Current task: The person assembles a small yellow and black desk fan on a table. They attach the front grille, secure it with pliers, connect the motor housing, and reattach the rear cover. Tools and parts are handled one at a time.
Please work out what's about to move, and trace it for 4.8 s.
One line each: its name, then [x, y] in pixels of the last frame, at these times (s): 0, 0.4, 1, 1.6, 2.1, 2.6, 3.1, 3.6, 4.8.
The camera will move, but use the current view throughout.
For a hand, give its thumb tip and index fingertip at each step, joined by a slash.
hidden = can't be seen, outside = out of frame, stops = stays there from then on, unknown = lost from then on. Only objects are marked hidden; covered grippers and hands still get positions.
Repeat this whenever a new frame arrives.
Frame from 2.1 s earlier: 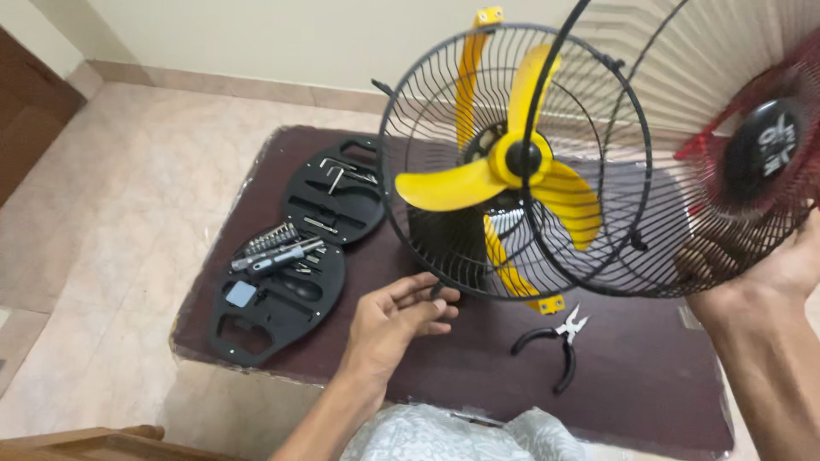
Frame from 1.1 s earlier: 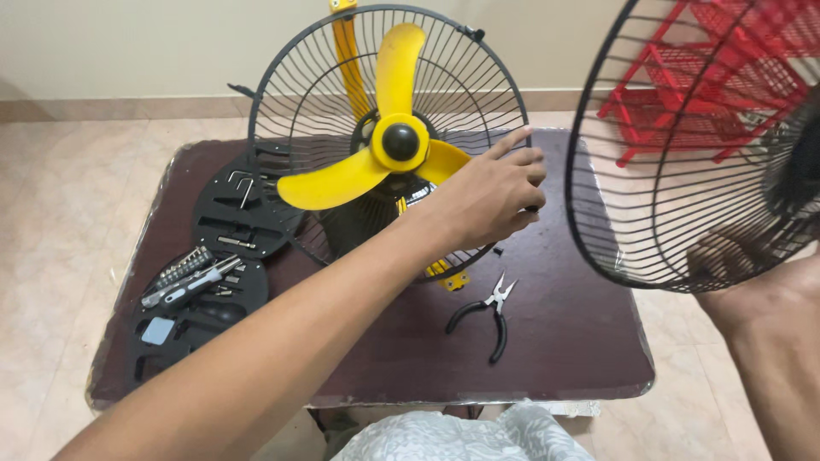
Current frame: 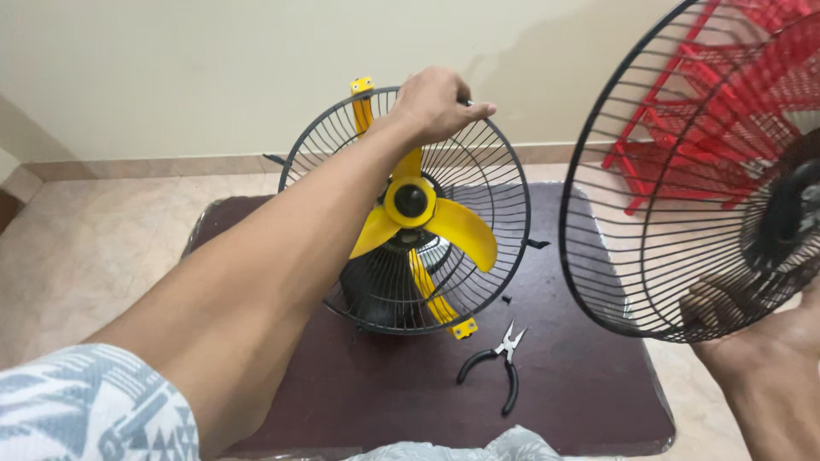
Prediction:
black wire front grille with logo cap: [724, 179] [680, 159] [483, 193] [434, 198] [429, 190] [428, 198] stops
left hand: [493, 110]/[464, 108] [470, 75]/[449, 92] [249, 165]/[264, 173] [285, 181]/[309, 175] [287, 178]/[313, 173] [284, 179]/[302, 165] [290, 182]/[299, 166] [287, 181]/[305, 165] [293, 182]/[290, 150]
right hand: [799, 240]/[731, 190] [754, 230]/[698, 184] [612, 179]/[603, 221] [559, 163]/[544, 199] [535, 164]/[525, 180] [523, 185]/[530, 197] [528, 184]/[525, 192] [525, 183]/[530, 187] [533, 191]/[535, 187]

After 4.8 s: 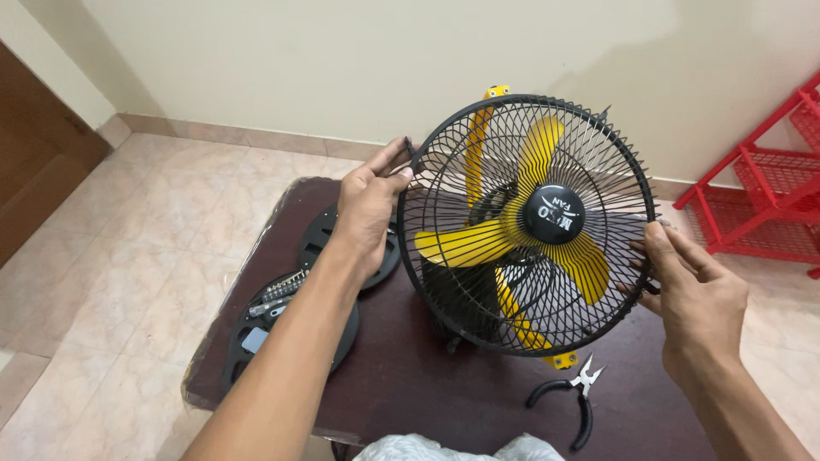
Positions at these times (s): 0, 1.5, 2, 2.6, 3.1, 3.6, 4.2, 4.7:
left hand: [410, 172]/[409, 140] [448, 233]/[434, 214] [465, 229]/[407, 189] [459, 170]/[439, 161] [449, 163]/[442, 162] [448, 162]/[441, 168] [454, 179]/[426, 177] [453, 212]/[406, 189]
right hand: [655, 233]/[651, 229] [645, 232]/[639, 239] [646, 234]/[638, 242] [649, 234]/[641, 243] [651, 235]/[646, 243] [650, 240]/[647, 246] [656, 244]/[646, 243] [659, 259]/[647, 253]

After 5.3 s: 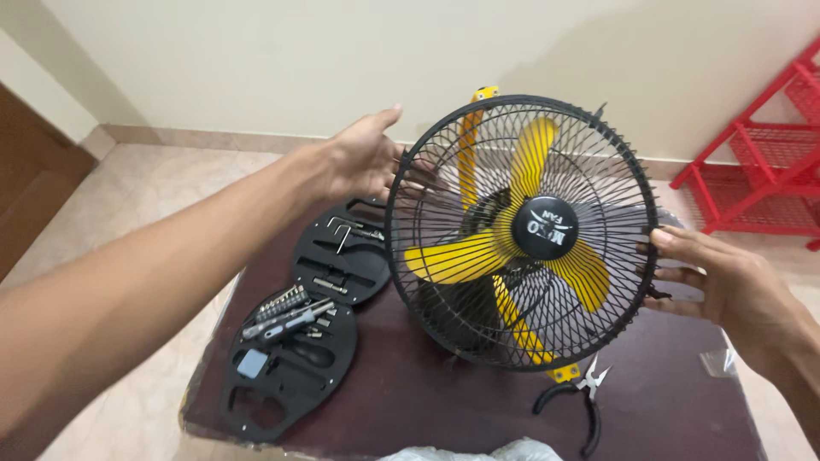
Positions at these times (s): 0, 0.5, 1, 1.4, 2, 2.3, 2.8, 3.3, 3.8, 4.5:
black wire front grille with logo cap: [533, 230] [532, 240] [530, 254] [535, 253] [536, 251] [533, 224] [524, 211] [511, 216] [512, 219] [524, 231]
yellow and black desk fan: [505, 245] [508, 244] [505, 252] [509, 252] [507, 256] [506, 242] [501, 233] [493, 238] [495, 235] [522, 251]
left hand: [403, 94]/[439, 165] [473, 73]/[488, 159] [488, 85]/[484, 172] [494, 83]/[488, 165] [405, 95]/[452, 157] [359, 214]/[423, 233] [368, 261]/[432, 250] [371, 283]/[433, 264] [380, 305]/[360, 309] [730, 231]/[662, 220]
right hand: [663, 234]/[638, 234] [669, 252]/[656, 247] [656, 272]/[652, 267] [660, 269]/[656, 262] [668, 257]/[658, 253] [663, 230]/[641, 229] [650, 219]/[616, 203] [636, 221]/[610, 201] [641, 228]/[615, 211] [651, 251]/[624, 240]

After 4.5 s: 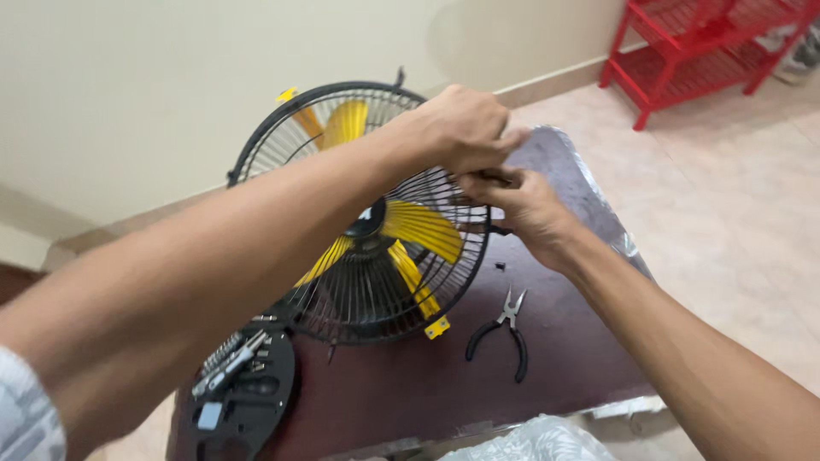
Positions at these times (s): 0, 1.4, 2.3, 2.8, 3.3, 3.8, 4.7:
black wire front grille with logo cap: [363, 215] [353, 226] [348, 231] [345, 237] [341, 223] stops
left hand: [531, 129]/[481, 144] [482, 219]/[461, 202] [479, 223]/[473, 213] [477, 224]/[473, 213] [474, 221]/[472, 210] [476, 220]/[469, 209] [475, 218]/[475, 205]
right hand: [467, 182]/[460, 178] [505, 181]/[435, 206] [501, 212]/[460, 225] [480, 260]/[472, 256] [474, 251]/[462, 251] [479, 254]/[476, 248] [469, 186]/[426, 206]

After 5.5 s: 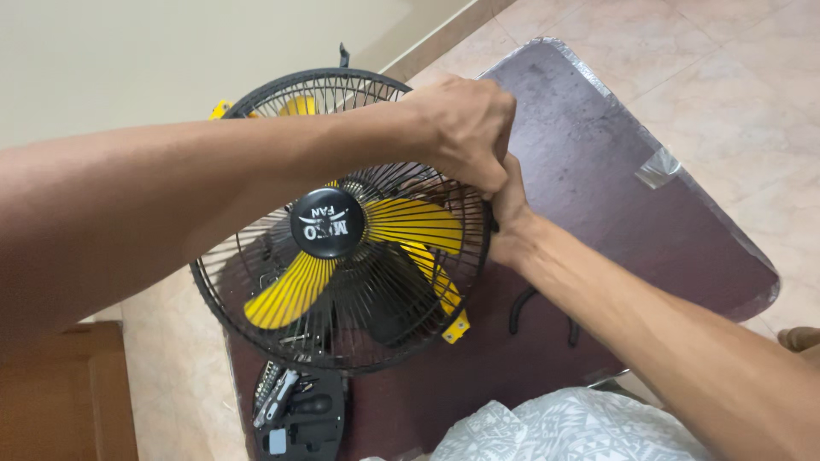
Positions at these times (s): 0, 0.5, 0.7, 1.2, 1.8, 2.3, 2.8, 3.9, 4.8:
black wire front grille with logo cap: [334, 224] [335, 218] [341, 206] [341, 202] [338, 202] [318, 212] [300, 236] [292, 275] [291, 286]
yellow and black desk fan: [354, 237] [353, 233] [353, 224] [354, 223] [347, 225] [334, 227] [340, 229] [340, 242] [335, 252]
left hand: [477, 171]/[475, 164] [487, 128]/[483, 105] [286, 97]/[239, 70] [254, 143]/[194, 173] [220, 185]/[171, 207] [200, 201]/[180, 196] [314, 33]/outside [258, 113]/[286, 113] [259, 123]/[289, 123]
right hand: [485, 135]/[430, 170] [492, 130]/[421, 170] [499, 120]/[413, 179] [508, 115]/[422, 176] [453, 90]/[413, 150] [357, 44]/[361, 85] [412, 133]/[390, 125] [409, 213]/[382, 164] [411, 227]/[389, 180]

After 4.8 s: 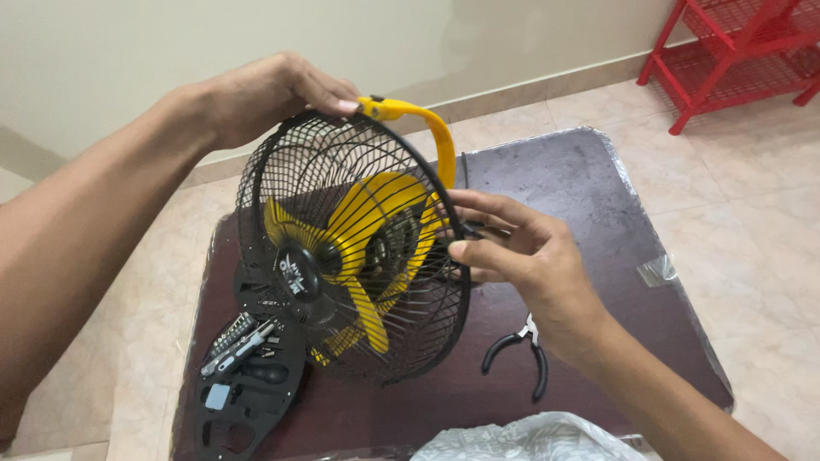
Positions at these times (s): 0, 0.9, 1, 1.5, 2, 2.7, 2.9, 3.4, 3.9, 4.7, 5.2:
black wire front grille with logo cap: [323, 262] [355, 207] [356, 206] [354, 210] [357, 201] [352, 190] [345, 188] [367, 195] [369, 190] [375, 200] [370, 200]
yellow and black desk fan: [374, 246] [392, 211] [391, 209] [390, 207] [391, 206] [367, 206] [363, 205] [373, 210] [369, 207] [406, 207] [420, 207]
left hand: [352, 108]/[371, 118] [387, 55]/[379, 95] [386, 57]/[376, 89] [401, 53]/[393, 79] [382, 34]/[382, 48] [220, 217]/[309, 224] [227, 208]/[296, 213] [248, 213]/[301, 226] [239, 207]/[290, 211] [487, 142]/[429, 38] [515, 130]/[495, 66]
right hand: [461, 247]/[448, 199] [419, 57]/[406, 120] [419, 57]/[412, 120] [417, 65]/[402, 103] [439, 58]/[415, 106] [392, 1]/[403, 95] [368, 6]/[406, 97] [388, 16]/[450, 80] [404, 6]/[472, 70] [512, 111]/[484, 163] [531, 178]/[480, 181]

